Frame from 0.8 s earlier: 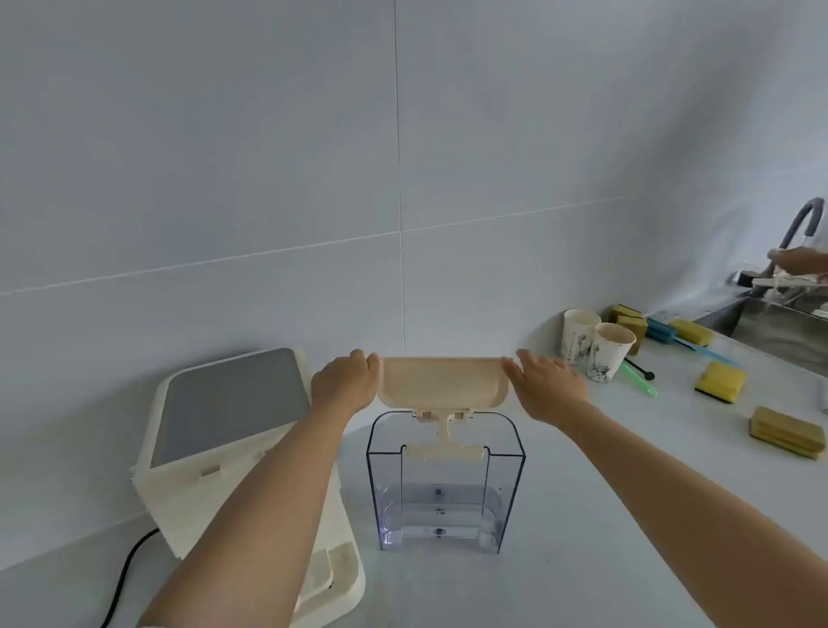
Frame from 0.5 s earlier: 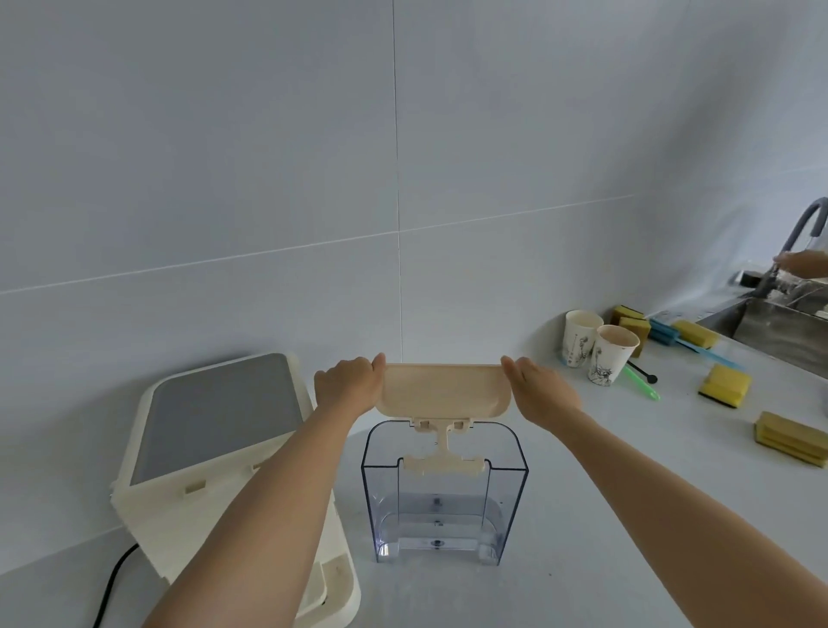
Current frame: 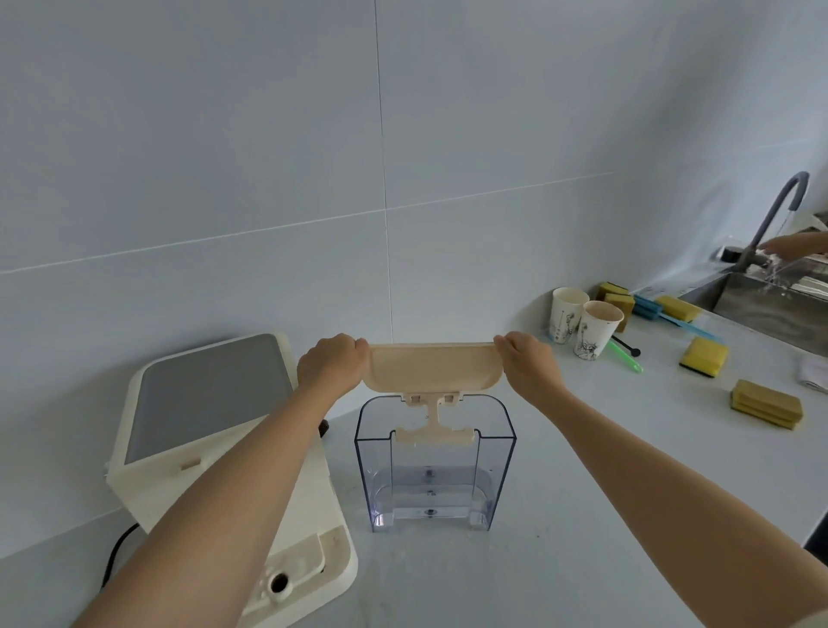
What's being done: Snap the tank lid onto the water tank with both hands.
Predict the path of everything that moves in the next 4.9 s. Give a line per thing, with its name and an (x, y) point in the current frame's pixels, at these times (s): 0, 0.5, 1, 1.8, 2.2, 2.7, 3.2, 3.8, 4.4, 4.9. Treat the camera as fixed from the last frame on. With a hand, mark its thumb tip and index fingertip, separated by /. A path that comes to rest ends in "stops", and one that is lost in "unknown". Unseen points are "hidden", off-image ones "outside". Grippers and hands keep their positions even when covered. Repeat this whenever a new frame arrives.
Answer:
cream plastic tank lid: (433, 368) (433, 397) (433, 417) (427, 414) (425, 411) (434, 425) (443, 432) (451, 426) (440, 425) (429, 423)
clear plastic water tank: (433, 466) (433, 466) (433, 466) (432, 472) (431, 471) (435, 486) (436, 510) (438, 504) (430, 499) (433, 481)
left hand: (348, 339)/(344, 367) (349, 376)/(339, 417) (356, 417)/(344, 432) (392, 419)/(366, 436) (399, 412)/(374, 433) (398, 398)/(391, 404) (436, 404)/(450, 399) (493, 469)/(431, 418) (449, 476)/(409, 412) (406, 471)/(396, 401)
right hand: (500, 338)/(511, 363) (510, 381)/(514, 399) (506, 415)/(504, 411) (458, 387)/(475, 363) (457, 404)/(465, 403) (446, 433)/(476, 434) (428, 445)/(454, 456) (429, 388)/(432, 368) (422, 393)/(424, 392) (440, 401)/(459, 392)

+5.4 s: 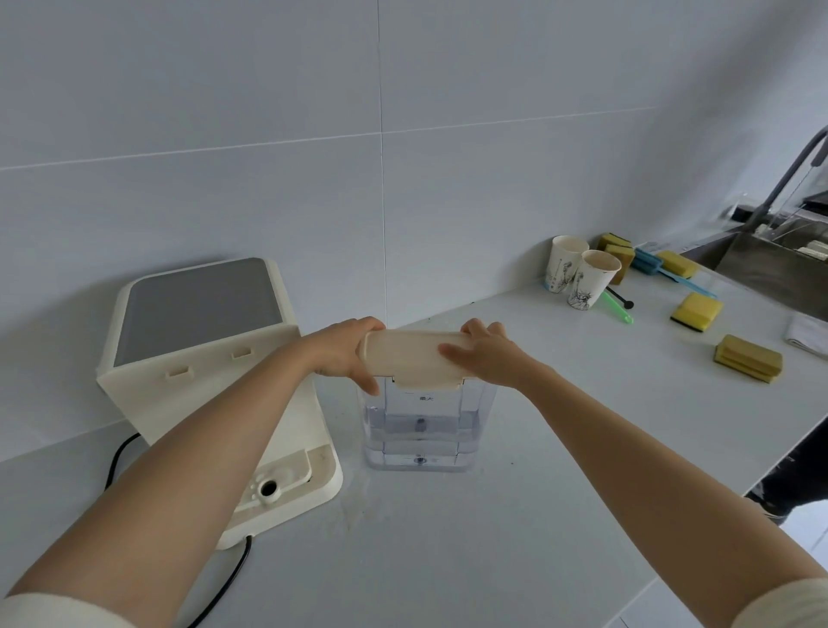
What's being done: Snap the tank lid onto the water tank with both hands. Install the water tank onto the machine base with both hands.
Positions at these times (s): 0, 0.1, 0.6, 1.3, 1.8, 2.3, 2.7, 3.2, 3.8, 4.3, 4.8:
cream plastic tank lid: (417, 355) (417, 355) (425, 352) (424, 357) (414, 350) (294, 331) (224, 342) (217, 353) (225, 366) stops
clear plastic water tank: (422, 414) (421, 414) (421, 414) (421, 416) (408, 425) (304, 421) (238, 434) (228, 439) (235, 446) stops
left hand: (380, 391)/(386, 332) (381, 389)/(386, 328) (392, 409)/(366, 342) (390, 421)/(367, 370) (375, 434)/(345, 382) (264, 447)/(228, 387) (196, 458)/(163, 405) (187, 460)/(159, 414) (192, 464)/(165, 418) (190, 466)/(169, 426) (183, 469)/(159, 442)
right hand: (439, 345)/(459, 336) (440, 346)/(457, 332) (465, 399)/(490, 326) (461, 426)/(469, 366) (459, 427)/(462, 382) (357, 412)/(360, 357) (298, 418)/(289, 360) (283, 427)/(269, 368) (285, 435)/(275, 374) stops

